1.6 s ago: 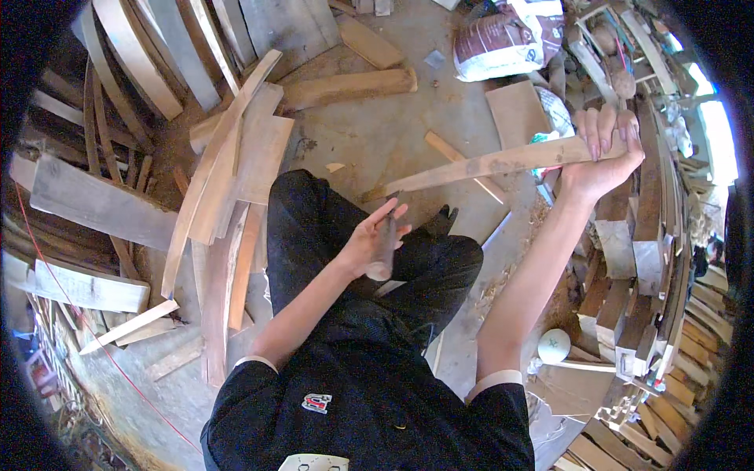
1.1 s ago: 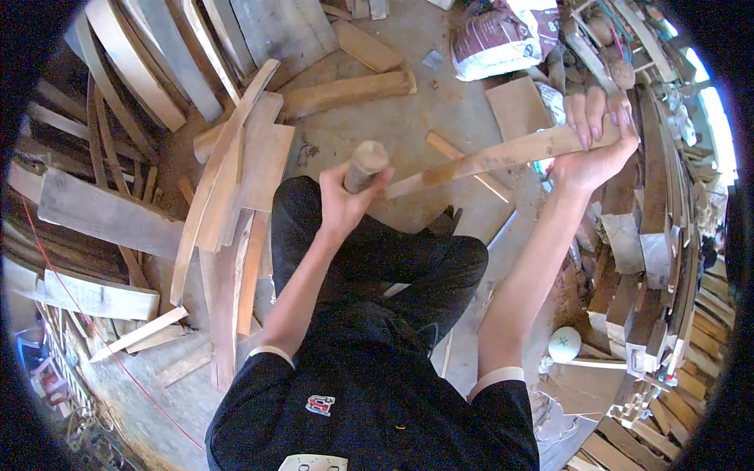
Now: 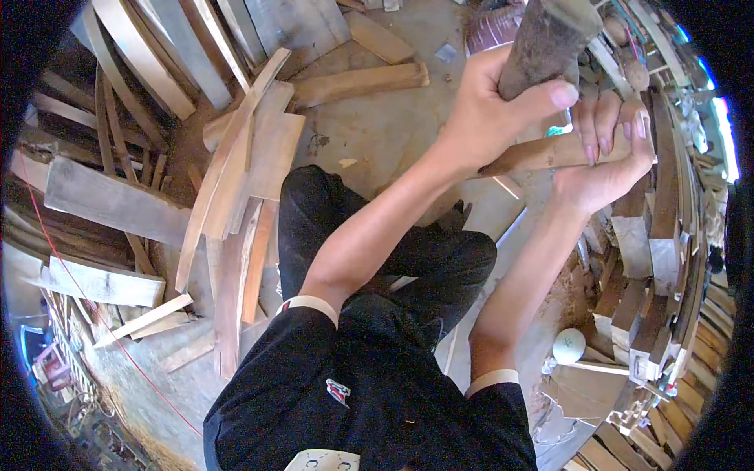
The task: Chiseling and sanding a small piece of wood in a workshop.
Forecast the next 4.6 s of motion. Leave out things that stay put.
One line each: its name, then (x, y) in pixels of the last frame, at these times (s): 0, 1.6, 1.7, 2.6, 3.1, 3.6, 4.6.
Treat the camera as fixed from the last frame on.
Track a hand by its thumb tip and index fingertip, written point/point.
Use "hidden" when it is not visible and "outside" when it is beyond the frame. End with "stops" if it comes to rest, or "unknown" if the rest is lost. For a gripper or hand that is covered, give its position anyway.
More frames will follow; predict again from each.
wide chisel with wooden handle: (524, 77) (526, 84) (523, 85) (506, 86) (506, 100) (502, 77) (531, 83)
long curved wooden slat: (524, 157) (543, 143) (542, 143) (545, 140) (545, 138) (541, 142) (547, 145)
left hand: (565, 97)/(557, 85) (564, 111)/(554, 101) (561, 109)/(551, 101) (526, 95)/(513, 103) (529, 108)/(519, 96) (533, 87)/(517, 97) (557, 105)/(553, 89)
right hand: (643, 118)/(625, 138) (639, 108)/(621, 121) (638, 109)/(621, 120) (621, 97)/(608, 117) (614, 91)/(602, 106) (624, 100)/(607, 112) (634, 115)/(619, 134)

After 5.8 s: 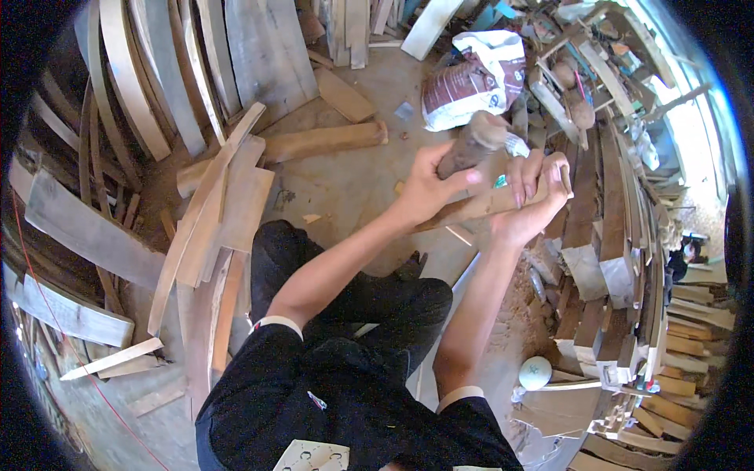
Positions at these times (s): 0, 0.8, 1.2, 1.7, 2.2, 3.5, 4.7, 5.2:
wide chisel with wooden handle: (456, 162) (429, 144) (473, 134) (479, 152) (466, 147) (450, 168) (440, 171) (367, 164)
long curved wooden slat: (477, 207) (481, 202) (471, 204) (469, 204) (473, 209) (475, 219) (483, 229) (473, 241)
left hand: (480, 178)/(478, 156) (450, 141)/(442, 166) (504, 141)/(492, 155) (511, 164)/(509, 166) (488, 159)/(472, 172) (470, 174)/(453, 186) (444, 174)/(448, 191) (379, 152)/(373, 142)
right hand: (560, 165)/(546, 178) (576, 165)/(557, 169) (560, 161)/(524, 170) (561, 166)/(526, 172) (571, 176)/(537, 182) (576, 193)/(545, 197) (591, 218)/(559, 214) (594, 241)/(565, 232)

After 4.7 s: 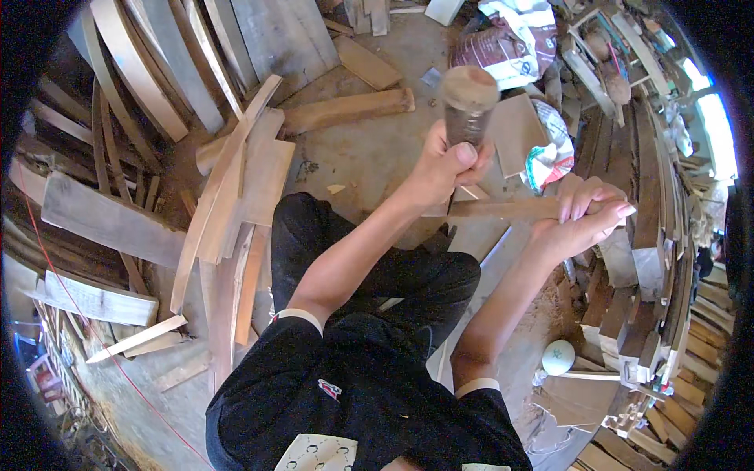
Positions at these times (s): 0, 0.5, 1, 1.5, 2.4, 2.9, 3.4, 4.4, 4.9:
wide chisel with wooden handle: (463, 141) (383, 134) (378, 206) (372, 206) (360, 211) (366, 223) (383, 214) (379, 204) (341, 213)
long curved wooden slat: (512, 208) (500, 221) (496, 260) (495, 267) (499, 275) (503, 285) (495, 290) (495, 289) (494, 269)
left hand: (466, 146)/(473, 165) (395, 120)/(389, 110) (357, 170)/(363, 183) (348, 173)/(355, 183) (342, 182)/(348, 197) (344, 183)/(351, 201) (358, 174)/(367, 193) (356, 165)/(363, 181) (314, 172)/(323, 192)
right hand: (631, 208)/(597, 198) (633, 234)/(602, 219) (615, 296)/(594, 304) (596, 302)/(580, 313) (577, 300)/(561, 314) (562, 303)/(549, 314) (570, 319)/(554, 328) (564, 313)/(552, 319) (528, 235)/(522, 266)

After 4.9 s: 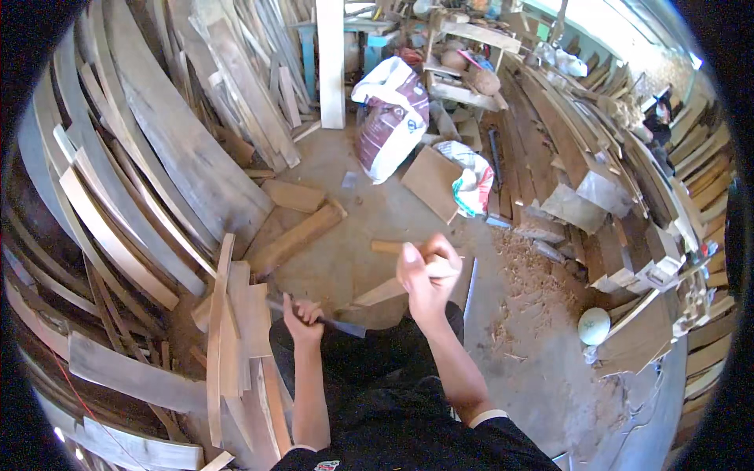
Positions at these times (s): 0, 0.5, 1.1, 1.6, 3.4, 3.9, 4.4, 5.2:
wide chisel with wooden handle: (315, 318) (304, 357) (323, 376) (281, 353) (400, 299) (405, 291) (358, 286) (328, 306)
long curved wooden slat: (395, 286) (376, 324) (373, 302) (366, 229) (461, 273) (474, 271) (420, 275) (413, 280)
left hand: (281, 296)/(294, 308) (266, 335)/(288, 347) (290, 359)/(315, 365) (271, 332)/(275, 338) (430, 298)/(416, 285) (421, 294)/(409, 288) (380, 290)/(371, 273) (331, 317)/(344, 299)
right hand: (401, 250)/(419, 273) (377, 265)/(397, 285) (386, 224)/(387, 256) (353, 207)/(360, 231) (520, 217)/(524, 232) (536, 212)/(534, 232) (496, 245)/(449, 221) (471, 258)/(439, 240)

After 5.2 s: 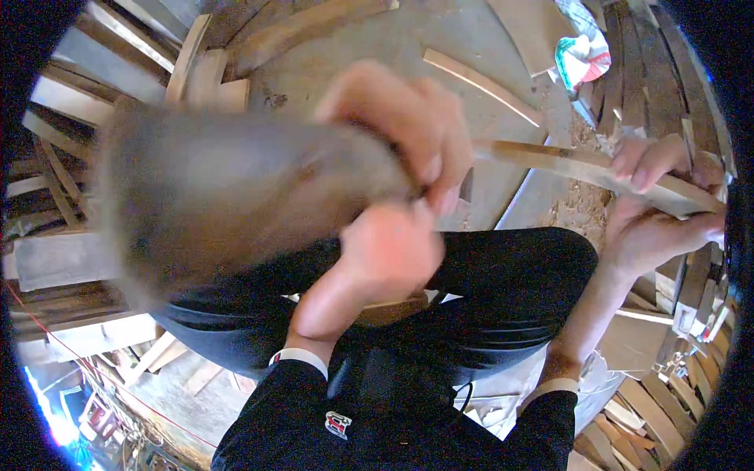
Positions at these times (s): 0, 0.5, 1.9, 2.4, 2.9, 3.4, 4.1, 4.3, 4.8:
wide chisel with wooden handle: (359, 177) hidden (626, 179) (572, 98) (673, 282) (686, 221) (589, 133) (518, 9) (465, 44)
long curved wooden slat: (577, 165) (613, 151) (575, 92) (577, 90) (627, 75) (601, 85) (579, 81) (578, 92) (562, 98)
right hand: (723, 258)/(694, 155) (721, 246)/(620, 113) (640, 47)/(581, 32) (667, 56)/(598, 29) unknown

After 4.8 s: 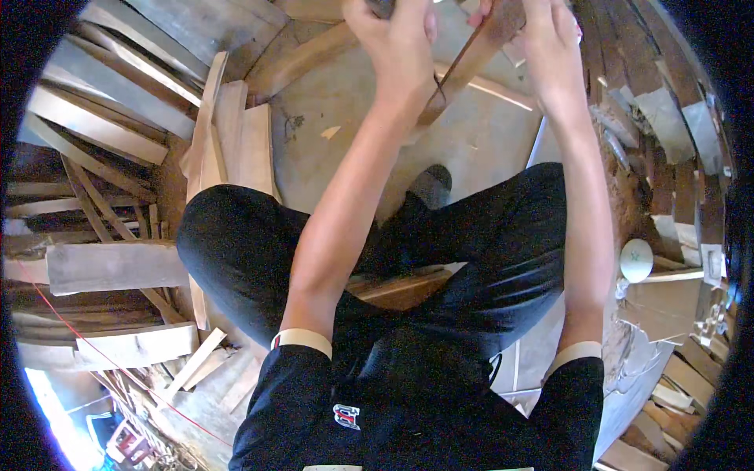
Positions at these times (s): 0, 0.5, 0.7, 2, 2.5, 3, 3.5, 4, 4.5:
wide chisel with wooden handle: (403, 29) (436, 24) (438, 45) (421, 21) (349, 4) (383, 20) (360, 85) (396, 91) (402, 89)
long curved wooden slat: (485, 45) (498, 44) (507, 33) (536, 57) (529, 69) (531, 76) (543, 86) stops
left hand: outside outside/(461, 22) (461, 31)/(454, 48) outside/(437, 24) outside outside/(393, 17) (296, 70)/(327, 82) (335, 71)/(364, 84) (336, 65)/(369, 82)
right hand: outside outside outside (595, 26)/(564, 16) (603, 35)/(567, 51) (597, 37)/(566, 56) (627, 55)/(589, 73) (628, 50)/(586, 72) (623, 54)/(583, 73)

